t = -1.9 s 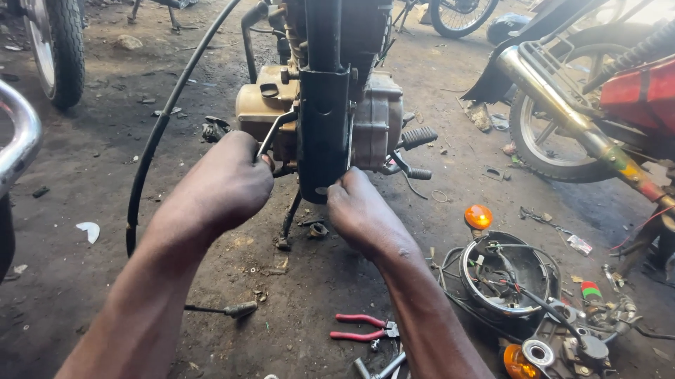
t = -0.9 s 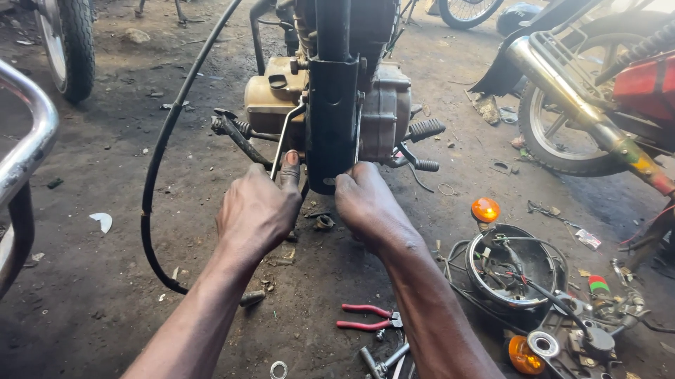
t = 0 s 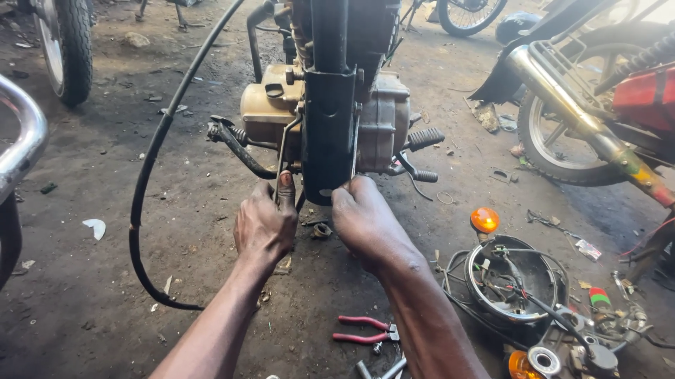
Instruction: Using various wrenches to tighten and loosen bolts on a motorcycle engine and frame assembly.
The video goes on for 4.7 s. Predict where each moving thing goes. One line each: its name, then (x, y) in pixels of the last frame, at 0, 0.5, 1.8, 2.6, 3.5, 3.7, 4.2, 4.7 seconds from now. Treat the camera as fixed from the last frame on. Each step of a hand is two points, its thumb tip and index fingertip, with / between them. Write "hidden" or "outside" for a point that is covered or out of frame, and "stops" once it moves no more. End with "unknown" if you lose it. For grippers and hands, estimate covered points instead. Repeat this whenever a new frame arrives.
offset double ring wrench: (280, 174) (283, 170) (265, 209) (274, 245) (286, 220) (284, 220) (278, 223) (282, 228)
silver combination wrench: (354, 158) (355, 159) (358, 154) (405, 155) (356, 205) stops
left hand: (285, 169)/(281, 201) (284, 170)/(284, 206) (291, 188)/(297, 180) (296, 197)/(302, 199) (290, 194)/(305, 187) (293, 194)/(305, 188) (286, 211)/(292, 183) (284, 214)/(292, 204)
right hand: (345, 199)/(334, 206) (344, 200)/(334, 206) (349, 164)/(338, 190) (416, 158)/(388, 182) (353, 224)/(350, 190) (345, 217)/(349, 182) (345, 218)/(339, 212) (350, 222)/(347, 216)

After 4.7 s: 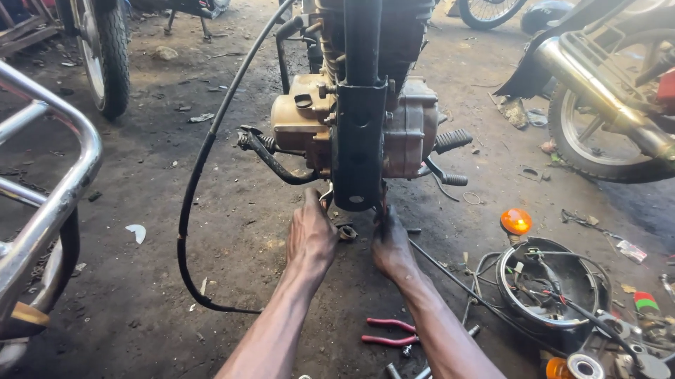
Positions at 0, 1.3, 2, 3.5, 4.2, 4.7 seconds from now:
offset double ring wrench: (315, 232) (304, 265) outside stops
silver combination wrench: (383, 208) (385, 216) (389, 260) (327, 329) stops
long offset ring spanner: hidden hidden hidden outside (364, 364) (353, 289)
offset ring spanner: hidden hidden outside outside outside (391, 237)
left hand: (317, 218)/(324, 208) (319, 240)/(323, 235) outside outside (367, 370)/(366, 362) (358, 266)/(356, 236)
right hand: (379, 224)/(375, 218) (379, 226)/(368, 226) (380, 253)/(384, 246) outside outside (387, 240)/(377, 230)

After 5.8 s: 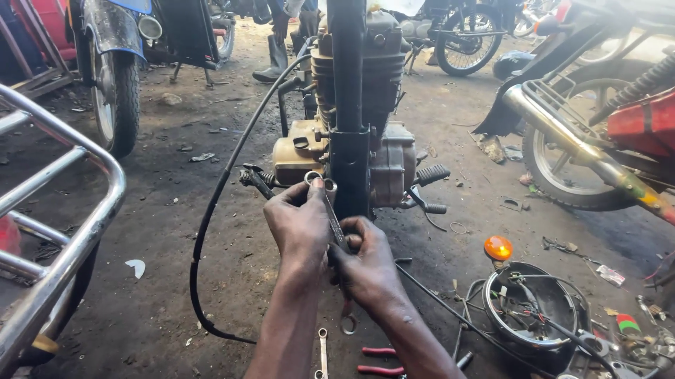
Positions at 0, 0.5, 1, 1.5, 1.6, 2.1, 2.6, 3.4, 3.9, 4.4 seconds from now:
long offset ring spanner: (317, 216) (306, 189) (307, 147) hidden hidden hidden (317, 164) stops
offset ring spanner: (341, 247) (342, 274) (368, 247) (386, 168) (386, 167) (382, 166) (383, 162) (385, 160) (386, 159) (398, 180)
left hand: (320, 178)/(330, 183) (300, 112)/(298, 120) (310, 137)/(324, 149) (312, 152)/(313, 143) (313, 153)/(318, 143) (316, 160)/(321, 143) (316, 155)/(310, 125) (335, 156)/(324, 139) (315, 149)/(313, 139) (319, 158)/(320, 125)
right hand: (326, 246)/(332, 235) (326, 247)/(319, 262) (375, 225)/(343, 245) (396, 149)/(367, 181) (392, 145)/(366, 181) (375, 184)/(377, 172) (380, 183)/(374, 173) (384, 176)/(376, 166) (383, 179)/(378, 167) (402, 152)/(383, 165)

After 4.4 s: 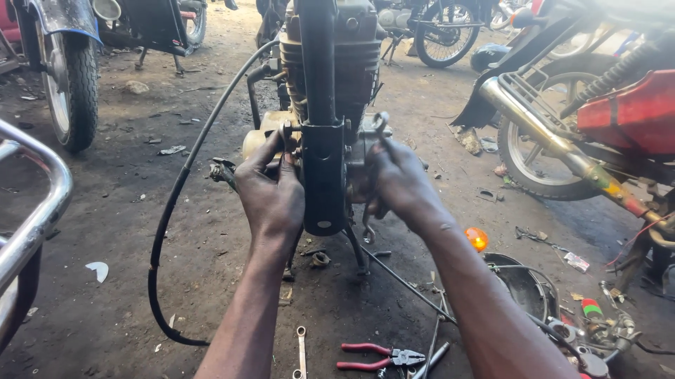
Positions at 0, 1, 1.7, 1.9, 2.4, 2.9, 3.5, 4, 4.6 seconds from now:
long offset ring spanner: (288, 158) (251, 190) (250, 214) (248, 202) (253, 199) (257, 204) (268, 195) (287, 197) (276, 204)
offset ring spanner: (373, 177) (316, 205) (359, 159) (359, 167) (352, 167) (347, 170) (355, 178) (357, 177) (365, 186)
left hand: (287, 155)/(288, 119) (223, 181)/(253, 177) (259, 124)/(263, 131) (260, 108)/(265, 107) (278, 114)/(271, 115) (282, 131)/(276, 130) (308, 101)/(309, 138) (308, 122)/(300, 107) (292, 112)/(296, 130)
right hand: (377, 147)/(358, 162) (287, 235)/(283, 218) (358, 180)/(352, 148) (358, 186)/(355, 136) (371, 194)/(348, 116) (355, 194)/(347, 108) (344, 176)/(350, 128) (341, 177)/(350, 130) (355, 170)/(356, 121)

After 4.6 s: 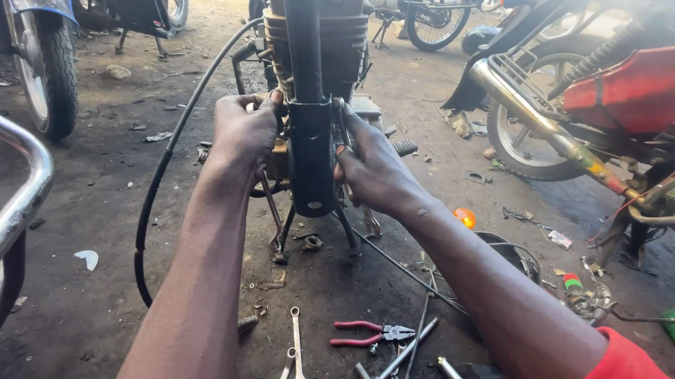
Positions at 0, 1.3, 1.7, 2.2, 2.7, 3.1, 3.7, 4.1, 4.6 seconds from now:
long offset ring spanner: (265, 184) (271, 185) (280, 179) (280, 176) (261, 189) (263, 182) (256, 189) (257, 184) (269, 195)
left hand: (278, 90)/(283, 109) (291, 81)/(294, 113) (291, 81)/(295, 107) (290, 91)/(291, 94) (277, 94)/(289, 119) (279, 90)/(295, 116) (274, 88)/(275, 123) (279, 88)/(269, 129) (278, 86)/(270, 129)
right hand: (343, 147)/(343, 99) (344, 150)/(340, 110) (342, 148)/(339, 106) (342, 148)/(339, 100) (337, 148)/(336, 100) (337, 147)/(334, 100) (335, 154)/(327, 105) stops

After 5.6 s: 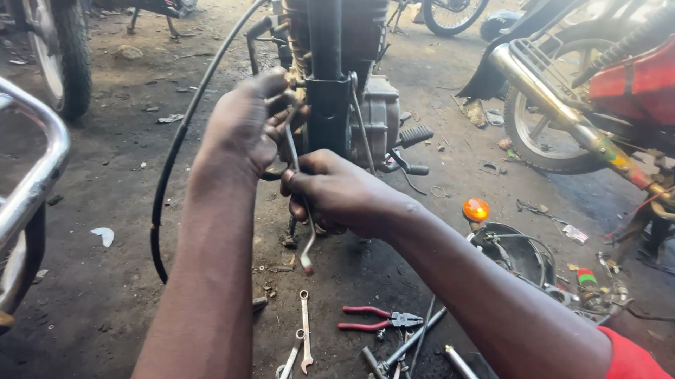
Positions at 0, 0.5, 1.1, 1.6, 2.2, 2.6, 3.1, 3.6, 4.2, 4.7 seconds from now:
long offset ring spanner: (298, 179) (303, 173) (283, 168) (270, 162) (271, 166) (266, 143) (291, 164) (255, 158) (288, 164) (262, 151)
left hand: (284, 69)/(275, 82) (295, 109)/(287, 100) (301, 103)/(294, 101) (286, 97)/(293, 110) (285, 87)/(282, 79) (277, 97)/(284, 88) (290, 99)/(295, 95) (281, 83)/(279, 80) (275, 113)/(273, 75) (279, 117)/(298, 109)
right hand: (282, 172)/(283, 195) (280, 167)/(283, 185) (271, 164)/(276, 172) (250, 145)/(255, 151) (264, 184)/(255, 193) (259, 117)/(254, 136) (277, 168)/(278, 170) (266, 153)/(261, 168) (352, 149)/(340, 108) (355, 113)/(332, 130)

